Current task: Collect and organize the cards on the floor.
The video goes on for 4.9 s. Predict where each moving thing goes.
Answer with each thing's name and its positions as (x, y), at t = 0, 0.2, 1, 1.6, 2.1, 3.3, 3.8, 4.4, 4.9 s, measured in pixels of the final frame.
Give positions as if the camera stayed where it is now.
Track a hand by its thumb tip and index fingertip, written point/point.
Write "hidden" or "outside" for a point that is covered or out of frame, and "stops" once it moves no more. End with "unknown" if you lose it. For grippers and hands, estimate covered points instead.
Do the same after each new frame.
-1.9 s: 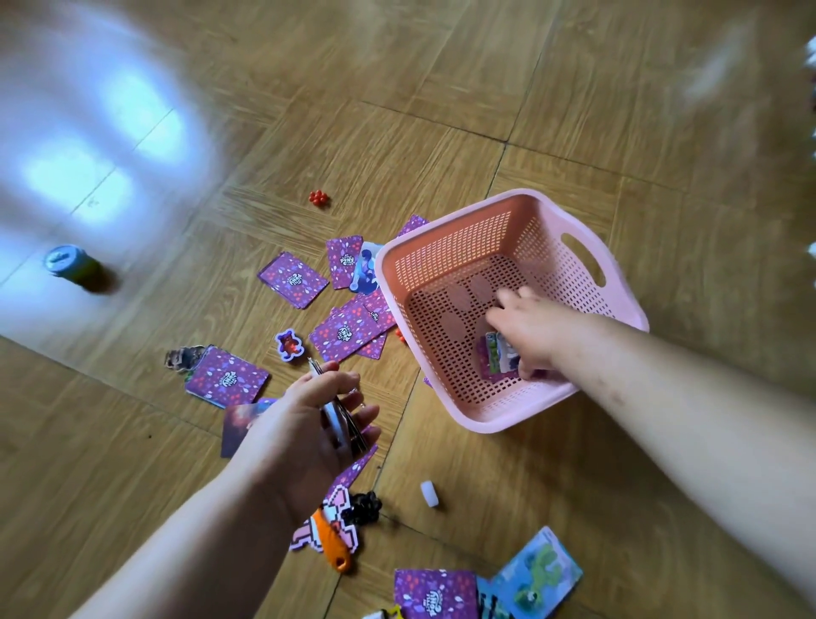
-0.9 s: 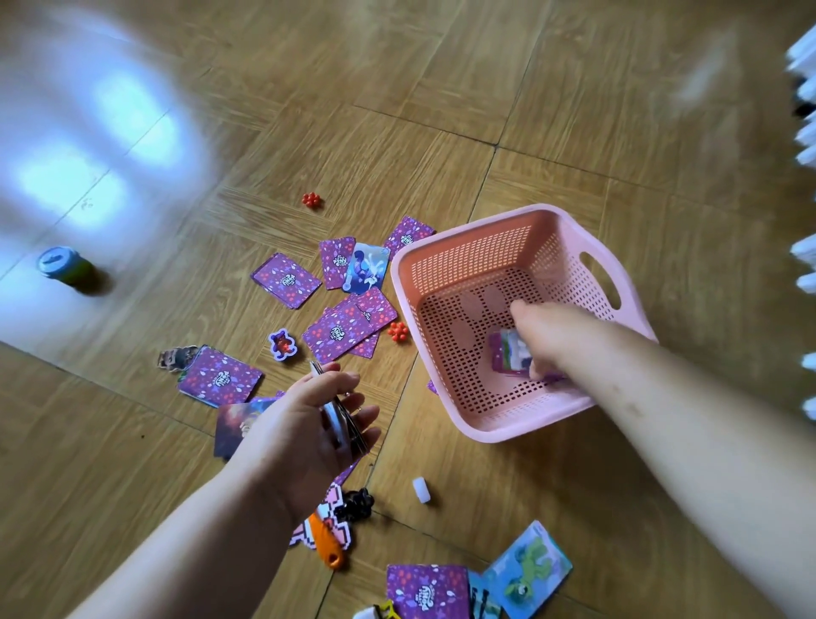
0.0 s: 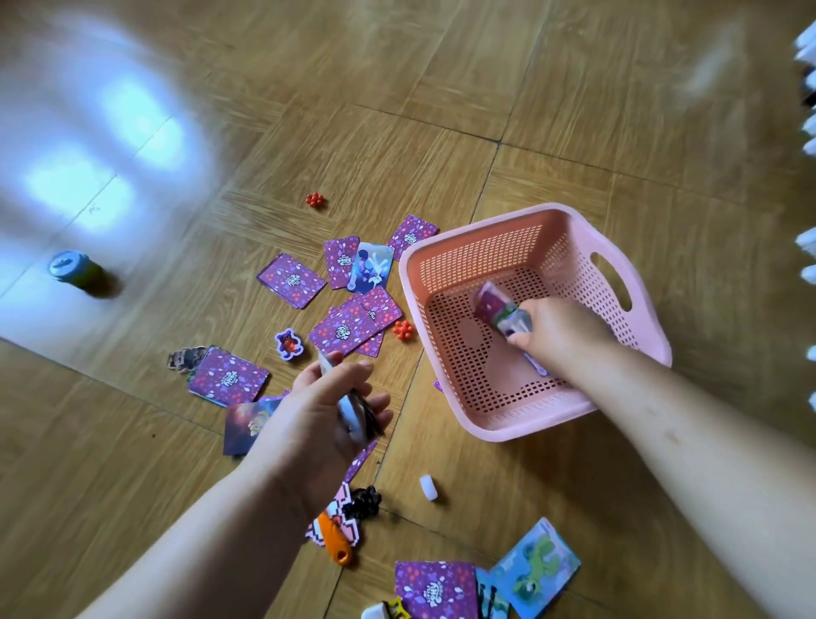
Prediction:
main stack of cards: (351, 406) (367, 392) (10, 387) (116, 386) (95, 398) stops
bunch of blue, green and purple cards: (505, 319) (460, 325) (61, 374) hidden hidden hidden hidden hidden hidden
pile of purple-backed cards: (228, 378) (228, 378) (228, 378) (228, 378) (228, 378) (212, 428) (164, 443) (150, 457) (156, 427)
bunch of cards with dark red and blue picture: (251, 425) (251, 425) (251, 425) (238, 427) (259, 443) (257, 429) (167, 467) hidden hidden
purple patterned card: (361, 459) (361, 459) (361, 459) (361, 459) (361, 459) (361, 459) (361, 459) (352, 462) (317, 452)
left hand: (377, 368)/(362, 354) (392, 340)/(382, 328) (59, 267)/(166, 322) (146, 399)/(142, 369) (169, 424)/(191, 370) (221, 411)/(239, 414) (194, 425)/(203, 429) (180, 409)/(200, 415) (191, 384)/(193, 378)
right hand: (510, 334)/(521, 329) (440, 317)/(454, 308) outside/(41, 293) (233, 433)/(259, 394) (253, 459)/(294, 411) (252, 443)/(264, 453) (145, 466)/(194, 452) (319, 450)/(382, 460) (305, 412)/(325, 385)

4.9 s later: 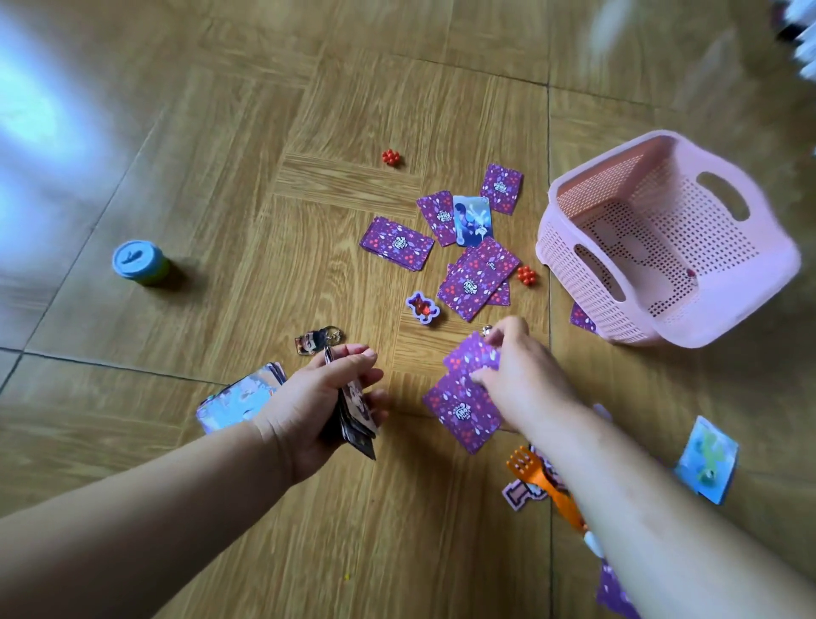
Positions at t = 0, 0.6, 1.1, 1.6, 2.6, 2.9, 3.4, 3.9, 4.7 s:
pile of purple-backed cards: (353, 408) (341, 375) (312, 337) (262, 281) (265, 272) (260, 268) (261, 269) (262, 270) (250, 276)
bunch of purple patterned cards: (478, 278) (478, 302) (476, 309) (477, 238) (451, 222) (458, 227) (497, 202) (463, 198) (432, 313)
left hand: (376, 357)/(372, 352) (366, 333)/(364, 323) (352, 307)/(335, 292) (301, 327)/(265, 262) (300, 326)/(268, 266) (298, 324)/(269, 261) (296, 325)/(269, 266) (296, 327)/(269, 264) (296, 330)/(264, 281)
right hand: (475, 368)/(492, 336) (491, 326)/(489, 268) (487, 331)/(499, 276) (445, 242)/(491, 228) (427, 236)/(453, 225) (425, 242)/(463, 219) (482, 202)/(499, 196) (441, 193)/(478, 160) (402, 322)/(429, 285)

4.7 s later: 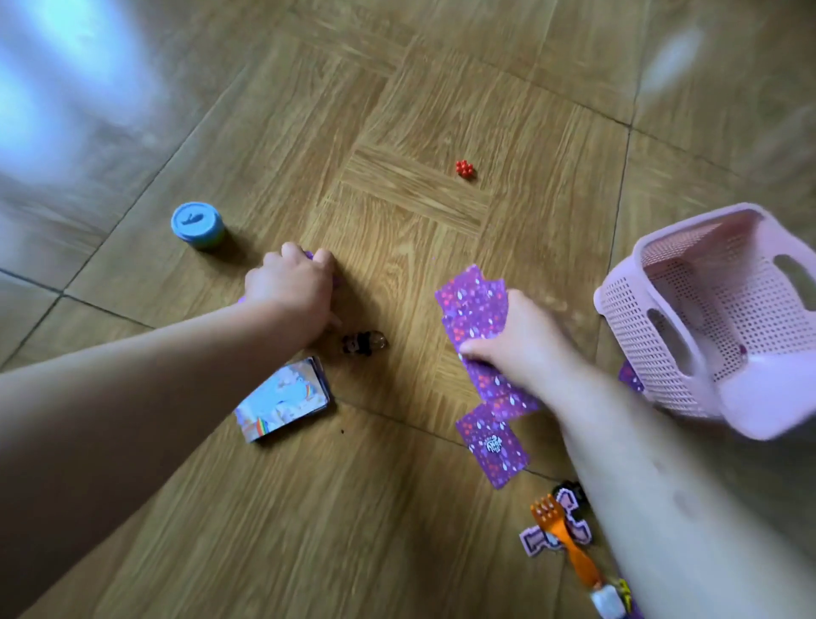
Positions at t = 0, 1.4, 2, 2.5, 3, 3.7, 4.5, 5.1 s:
main stack of cards: (283, 400) (283, 400) (283, 400) (283, 400) (283, 400) (304, 395) (711, 587) (592, 586)
pile of purple-backed cards: (310, 264) (416, 442) (436, 467) (430, 435) (351, 394) (310, 389) hidden hidden
bunch of purple patterned cards: (482, 338) (433, 459) hidden hidden hidden hidden hidden hidden
small bunch of purple cards: (663, 600) (663, 600) (663, 600) (663, 600) (663, 600) (663, 600) (663, 600) outside
left hand: (341, 327)/(318, 269) (438, 405)/(404, 381) (437, 438)/(419, 401) (429, 419)/(410, 387) (323, 340)/(327, 363) (302, 427)/(274, 365) outside/(762, 497) outside/(625, 532)
right hand: (456, 345)/(488, 311) (423, 466)/(423, 433) (444, 482)/(442, 446) (445, 455)/(441, 427) (354, 403)/(370, 380) (366, 420)/(372, 408) (724, 532)/(707, 556) outside/(671, 605)

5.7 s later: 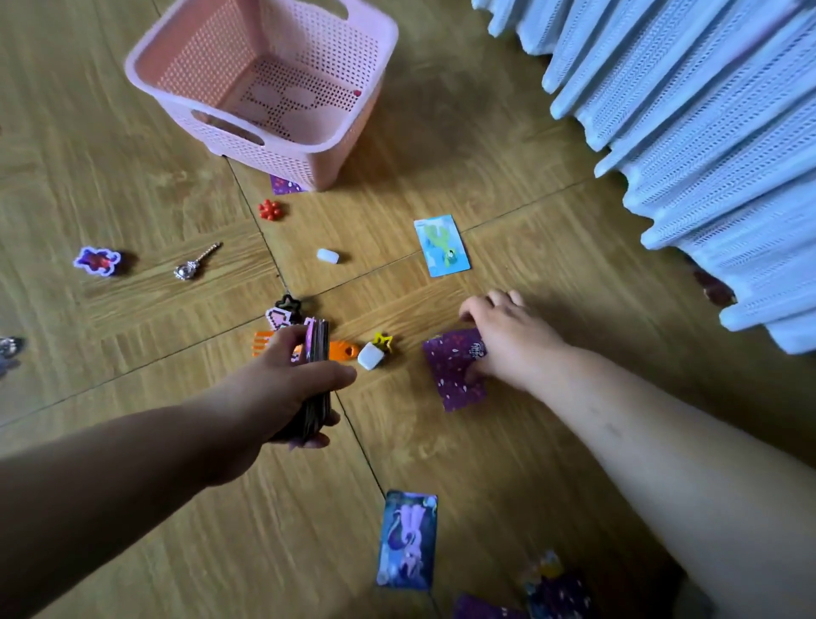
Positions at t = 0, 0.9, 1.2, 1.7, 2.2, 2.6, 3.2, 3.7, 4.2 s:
main stack of cards: (310, 380) (314, 401) (304, 379) (291, 371) (296, 388) (275, 376) (272, 382) (282, 422) (284, 404)
small bunch of purple cards: (455, 365) (479, 311) (427, 339) (376, 382) (337, 373) (333, 383) (411, 366) (311, 430) hidden
light blue card with black figure: (445, 296) (445, 296) (445, 296) (445, 296) (445, 296) (445, 296) (445, 296) (445, 296) (443, 319)
left hand: (358, 373)/(337, 331) (362, 399)/(352, 351) (341, 363)/(342, 335) (336, 363)/(339, 329) (326, 317)/(353, 356) (315, 333)/(333, 346) (309, 359)/(318, 348) (344, 377)/(340, 372) (313, 371)/(328, 362)
right hand: (461, 369)/(462, 308) (485, 312)/(480, 310) (433, 348)/(423, 333) (378, 381)/(381, 365) (340, 415)/(342, 391) (327, 417)/(336, 413) (414, 338)/(407, 343) (303, 405)/(283, 434) (427, 328)/(454, 312)

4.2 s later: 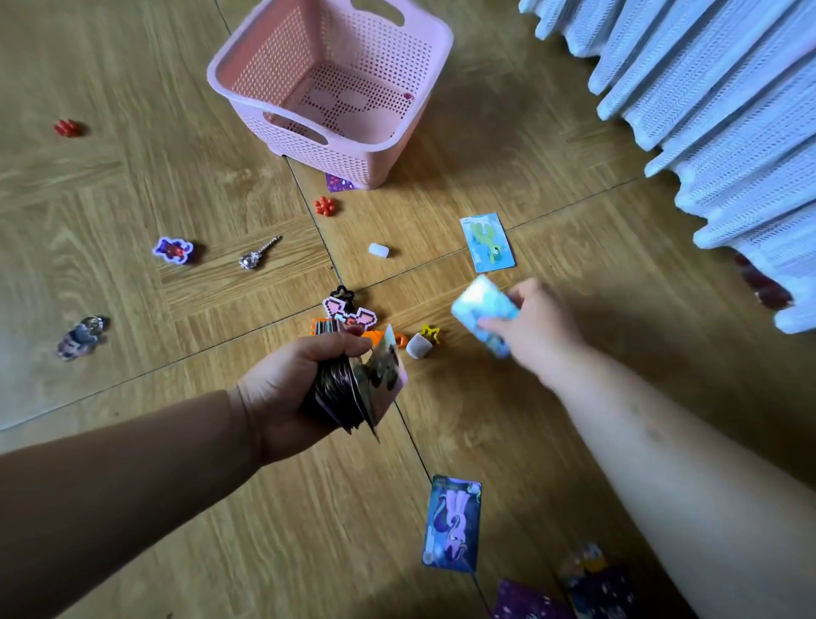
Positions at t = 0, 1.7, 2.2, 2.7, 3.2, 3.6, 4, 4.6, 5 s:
main stack of cards: (353, 380) (359, 487) (360, 463) outside outside outside outside outside outside
light blue card with black figure: (486, 314) (541, 587) (606, 427) (547, 441) outside outside outside outside outside
left hand: (377, 352)/(388, 345) (415, 469)/(405, 425) (411, 406)/(385, 384) outside/(430, 556) outside outside outside outside outside
right hand: (475, 320)/(500, 305) (539, 566)/(521, 540) (615, 410)/(581, 396) (510, 384)/(475, 386) (592, 567)/(572, 570) outside outside outside outside

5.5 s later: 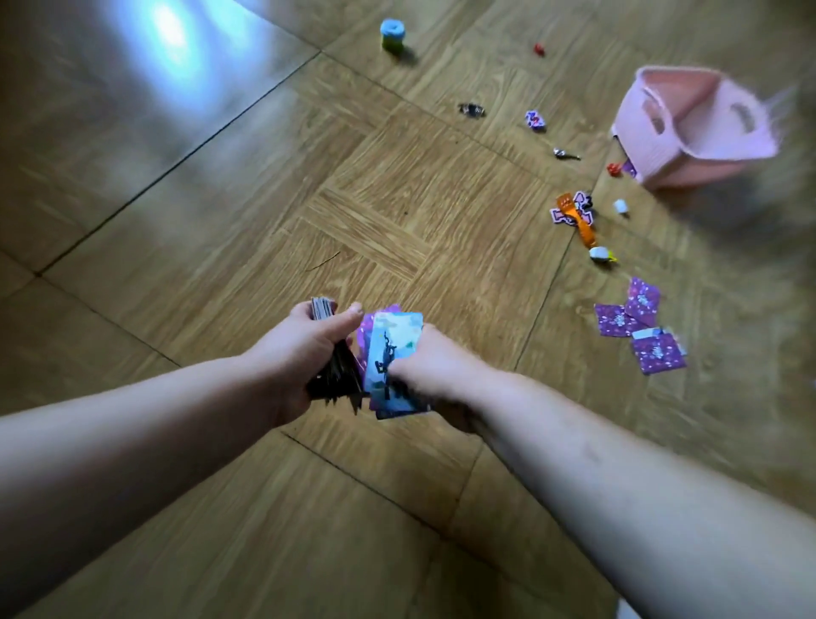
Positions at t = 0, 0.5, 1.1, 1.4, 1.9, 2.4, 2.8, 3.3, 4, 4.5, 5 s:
pink plastic basket: (691, 125) (691, 125) (691, 125) (691, 125) (691, 125) (691, 125) (691, 125) (691, 125) (691, 125) (691, 125) (674, 150)
main stack of cards: (334, 357) (609, 327) (621, 366) (606, 364) (590, 362) (564, 371) (556, 369) (587, 349) (726, 323) (676, 255) (634, 242)
purple patterned card: (659, 352) (659, 352) (657, 351) (658, 363) (625, 279) (616, 321) (613, 343) hidden hidden hidden hidden
purple patterned card: (643, 301) (643, 301) (643, 301) (643, 301) (622, 298) hidden hidden hidden hidden hidden hidden
left hand: (366, 301)/(348, 305) (636, 272)/(628, 296) (645, 347)/(627, 335) (627, 339)/(609, 333) (611, 339)/(593, 331) (585, 347)/(564, 337) (573, 345)/(557, 327) (607, 309)/(590, 306) (771, 316)/(778, 314) (703, 240)/(692, 243) (665, 224)/(637, 227)
right hand: (386, 375)/(392, 358) (693, 362)/(647, 242) (658, 369)/(653, 323) (660, 383)/(670, 349) (617, 294)/(655, 277) (625, 341)/(621, 303) (623, 353)/(625, 338) (662, 379)/(616, 306) (691, 382)/(703, 248) (677, 216)/(698, 187) (699, 181)/(704, 167)

